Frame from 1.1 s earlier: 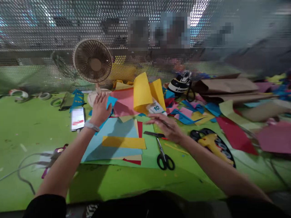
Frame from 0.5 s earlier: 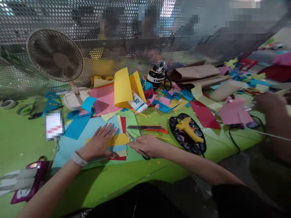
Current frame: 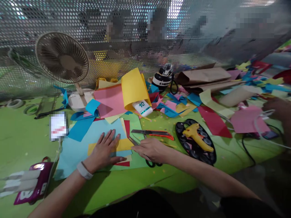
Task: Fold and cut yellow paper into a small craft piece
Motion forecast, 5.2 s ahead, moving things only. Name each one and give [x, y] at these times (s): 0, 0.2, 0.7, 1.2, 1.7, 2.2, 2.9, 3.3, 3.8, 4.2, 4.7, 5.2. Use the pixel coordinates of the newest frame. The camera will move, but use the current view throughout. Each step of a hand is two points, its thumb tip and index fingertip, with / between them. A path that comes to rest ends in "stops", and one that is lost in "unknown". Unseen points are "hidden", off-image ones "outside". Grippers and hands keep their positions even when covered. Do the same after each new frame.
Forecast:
large yellow paper sheet: [134, 88] [134, 88] [134, 88] [120, 83] [101, 78] [88, 134] [93, 131] [95, 132] [94, 134] [93, 132] [80, 127] [59, 135]
stack of pink, orange, cream and yellow sheets: [110, 101] [110, 101] [110, 101] [110, 101] [110, 101] [110, 101] [121, 96] [110, 100] [111, 101] [115, 94] [117, 96] [117, 96]
slim metal tweezers: [135, 142] [133, 143] [135, 151] [135, 151] [135, 151] [135, 151] [135, 151] [135, 151] [135, 151] [135, 151] [135, 151] [133, 135]
black-handled scissors: [152, 162] [152, 162] [152, 162] [152, 162] [152, 162] [152, 162] [152, 162] [152, 162] [152, 162] [152, 162] [152, 162] [148, 139]
left hand: [123, 160]/[120, 135] [124, 161]/[120, 136] [117, 143]/[114, 126] [115, 148]/[111, 130] [103, 137]/[93, 118] [80, 148]/[92, 139] [71, 153]/[81, 142] [73, 154]/[84, 143] [73, 154]/[83, 144] [72, 154]/[83, 143] [71, 154]/[77, 144] [57, 156]/[57, 148]
right hand: [139, 151]/[133, 149] [138, 151]/[132, 149] [134, 124]/[129, 121] [116, 91]/[118, 91] [108, 95]/[103, 94] [110, 139]/[98, 140] [135, 89]/[138, 87] [128, 100]/[122, 99] [130, 98]/[124, 98] [130, 88]/[133, 88] [123, 132]/[118, 118] [130, 154]/[122, 145]

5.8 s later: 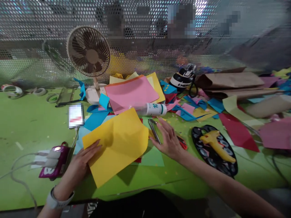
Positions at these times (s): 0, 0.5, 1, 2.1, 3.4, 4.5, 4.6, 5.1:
large yellow paper sheet: [116, 144] [118, 135] [122, 135] [113, 139] [119, 143] [117, 143] stops
orange utility knife: [181, 143] [174, 136] stops
left hand: [95, 158]/[102, 146] [73, 154]/[82, 136] [112, 157]/[118, 155] [107, 148]/[107, 141] [127, 134]/[123, 132] [127, 133]/[121, 130] [126, 132]/[121, 129] [123, 129]/[125, 126]
right hand: [152, 136]/[156, 125] [146, 147]/[142, 148] [141, 156]/[137, 155] [141, 145]/[137, 136] [139, 147]/[135, 141] stops

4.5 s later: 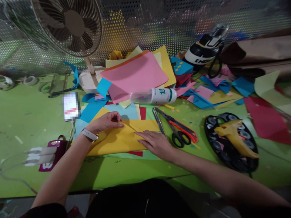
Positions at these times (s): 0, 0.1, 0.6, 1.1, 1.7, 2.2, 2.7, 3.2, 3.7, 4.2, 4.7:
large yellow paper sheet: [115, 137] [115, 137] [115, 137] [115, 136] [108, 133] [106, 131] [107, 132] [118, 132] [121, 135] [121, 136] [119, 135]
left hand: [125, 127]/[119, 123] [124, 125]/[119, 121] [122, 121]/[124, 118] [116, 117]/[117, 112] [133, 160]/[134, 138] [133, 155]/[132, 133] [134, 159]/[134, 136] [114, 144]/[113, 144] [104, 157]/[108, 155] [103, 143]/[100, 139] [101, 141]/[99, 138]
right hand: [139, 140]/[135, 134] [140, 140]/[135, 134] [140, 139]/[135, 131] [140, 139]/[135, 132] [144, 135]/[140, 127] [136, 170]/[131, 145] [142, 142]/[142, 127] [151, 146]/[144, 130] [152, 154]/[142, 152] [143, 137]/[142, 120] [131, 152]/[126, 133]

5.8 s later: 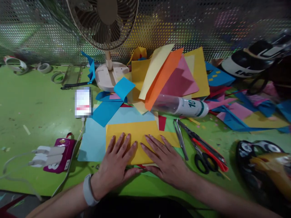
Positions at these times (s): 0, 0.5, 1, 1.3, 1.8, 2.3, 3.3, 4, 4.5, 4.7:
light green paper sheet: [170, 125] [170, 125] [170, 125] [170, 125] [170, 125] [170, 125] [170, 125] [166, 158] stops
left hand: [140, 171]/[138, 144] [138, 168]/[138, 142] [138, 165]/[138, 141] [138, 165]/[137, 141] [137, 165]/[138, 141] [139, 173]/[142, 145] [133, 186]/[138, 154] [124, 170]/[127, 147] [127, 166]/[128, 143] [128, 168]/[133, 147]
right hand: [145, 166]/[141, 146] [143, 166]/[141, 144] [143, 166]/[141, 142] [143, 166]/[141, 141] [143, 166]/[141, 142] [143, 168]/[142, 141] [150, 188]/[152, 149] [175, 178]/[168, 163] [182, 177]/[166, 165] [180, 177]/[167, 168]

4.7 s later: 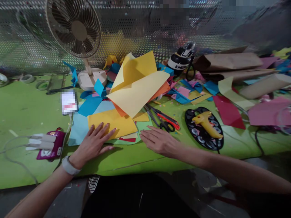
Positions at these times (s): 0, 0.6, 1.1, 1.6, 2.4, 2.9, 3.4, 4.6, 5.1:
large yellow paper sheet: [112, 125] [114, 125] [113, 126] [112, 125] [105, 126] [100, 127] [123, 134] stops
light green paper sheet: [141, 133] [142, 131] [142, 138] [141, 138] hidden hidden [113, 107] [21, 122] [21, 122]
stack of pink, orange, cream and yellow sheets: [137, 85] [137, 85] [137, 85] [137, 85] [137, 85] [137, 85] [137, 85] [137, 85] [128, 93]
red paper sheet: [130, 140] [130, 140] [130, 140] [130, 140] [134, 145] [135, 147] stops
right hand: [149, 139]/[141, 138] [148, 133]/[143, 132] [156, 149]/[146, 146] [149, 141]/[140, 138] unknown

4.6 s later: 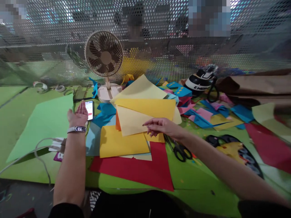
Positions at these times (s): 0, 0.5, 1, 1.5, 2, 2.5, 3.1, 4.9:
stack of pink, orange, cream and yellow sheets: [145, 109] [142, 109] [147, 106] [136, 95] [139, 97] [139, 98] [142, 86] [109, 130]
left hand: [72, 101]/[88, 105] [114, 117]/[118, 105] [122, 106]/[124, 105] [117, 104]/[118, 108] [118, 107]/[116, 111] [120, 108]/[118, 113] [121, 103]/[112, 91] unknown
right hand: [146, 127]/[143, 126] [159, 119]/[154, 99] [175, 121]/[165, 99] [156, 102]/[160, 80] unknown

